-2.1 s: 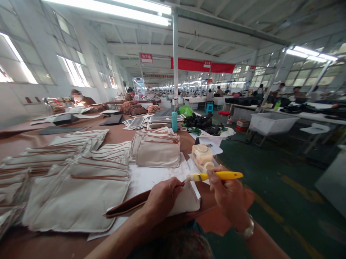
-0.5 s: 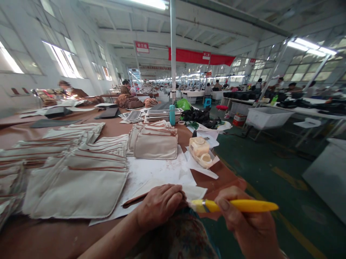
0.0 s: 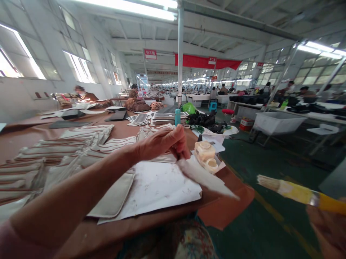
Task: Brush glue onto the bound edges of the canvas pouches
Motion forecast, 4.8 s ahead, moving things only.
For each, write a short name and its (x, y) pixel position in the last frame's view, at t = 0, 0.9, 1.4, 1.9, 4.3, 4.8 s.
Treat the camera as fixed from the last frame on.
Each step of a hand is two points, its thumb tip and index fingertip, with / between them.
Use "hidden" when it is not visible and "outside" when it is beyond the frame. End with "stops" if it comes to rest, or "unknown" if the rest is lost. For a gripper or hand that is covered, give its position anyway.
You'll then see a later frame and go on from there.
yellow glue brush: (241, 203) (239, 194) (208, 190) (220, 191) hidden (235, 164)
canvas pouch with brown trim: (201, 175) (162, 225) (161, 227) (161, 229) (84, 208) (84, 208)
left hand: (183, 129)/(178, 153) (182, 197)/(180, 194) (185, 204)/(185, 204) (186, 207)/(184, 206) (159, 145)/(160, 138) (175, 142)/(176, 142)

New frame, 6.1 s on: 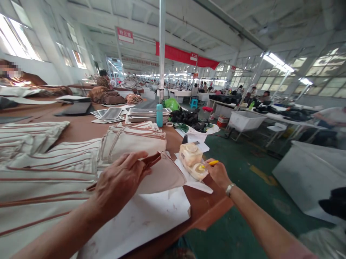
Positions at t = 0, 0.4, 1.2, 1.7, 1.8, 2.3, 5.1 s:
yellow glue brush: (209, 165) (210, 170) (293, 224) outside (289, 248) outside hidden
canvas pouch with brown trim: (149, 176) (152, 182) (162, 219) (167, 244) (165, 251) outside outside
left hand: (148, 169)/(144, 170) (154, 173)/(151, 178) (174, 205)/(178, 199) (179, 227)/(185, 222) (181, 234)/(186, 231) outside (158, 205)/(154, 209)
right hand: (203, 162)/(205, 167) (207, 169)/(207, 172) (266, 214)/(258, 214) (260, 248)/(252, 251) (269, 241)/(259, 241) outside unknown

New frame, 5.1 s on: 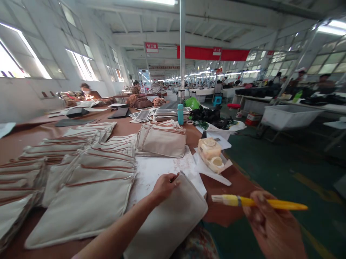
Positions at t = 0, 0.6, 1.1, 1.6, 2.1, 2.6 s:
yellow glue brush: hidden (249, 186) (295, 208) outside outside outside
canvas pouch with brown trim: (169, 216) (189, 254) (192, 256) (165, 222) (167, 227) (164, 228)
left hand: (179, 182)/(176, 185) (207, 218)/(208, 219) (202, 215)/(203, 220) (207, 233)/(207, 228) (201, 242)/(203, 235) (197, 242)/(198, 240)

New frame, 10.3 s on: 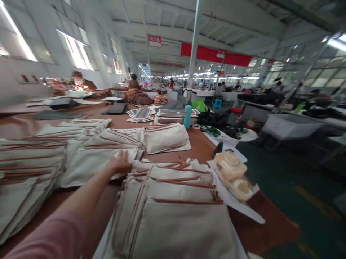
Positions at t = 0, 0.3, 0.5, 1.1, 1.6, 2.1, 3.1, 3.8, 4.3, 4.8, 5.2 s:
yellow glue brush: hidden hidden (332, 226) (317, 213) (268, 190) (276, 199) (305, 231) outside outside hidden hidden
canvas pouch with brown trim: (184, 230) (184, 230) (181, 237) (182, 243) (173, 234) (172, 236) outside (171, 252) outside (178, 246) outside
left hand: (135, 161)/(128, 151) (158, 175)/(161, 168) (209, 218)/(210, 218) (215, 254)/outside (205, 205)/(208, 202) (212, 202)/(212, 208) (231, 231)/(232, 231) outside outside outside unknown

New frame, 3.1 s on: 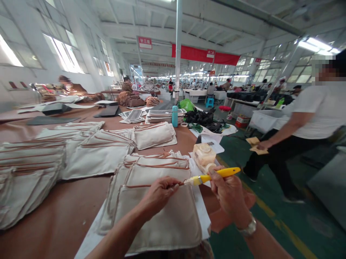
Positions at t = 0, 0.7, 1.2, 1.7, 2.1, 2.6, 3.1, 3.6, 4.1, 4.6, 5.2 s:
yellow glue brush: (213, 176) (233, 179) (228, 199) (271, 209) (259, 208) (250, 207) (218, 204) (218, 200) (212, 208) (205, 217) (203, 210)
canvas pouch with brown trim: (158, 217) (147, 207) (145, 212) (149, 199) (152, 215) (145, 224) (141, 228) (141, 234) (137, 239) (128, 244) (125, 249)
left hand: (180, 185)/(183, 188) (184, 210)/(189, 210) (187, 219)/(191, 217) (191, 209)/(187, 204) (158, 166)/(154, 199) (174, 198)/(173, 194) (175, 200)/(175, 201) (175, 206)/(177, 209) (173, 215)/(172, 218) (175, 243)/(177, 238) (173, 250)/(175, 243)
right hand: (212, 170)/(211, 177) (233, 172)/(228, 179) (227, 190)/(226, 199) (249, 202)/(249, 211) unknown

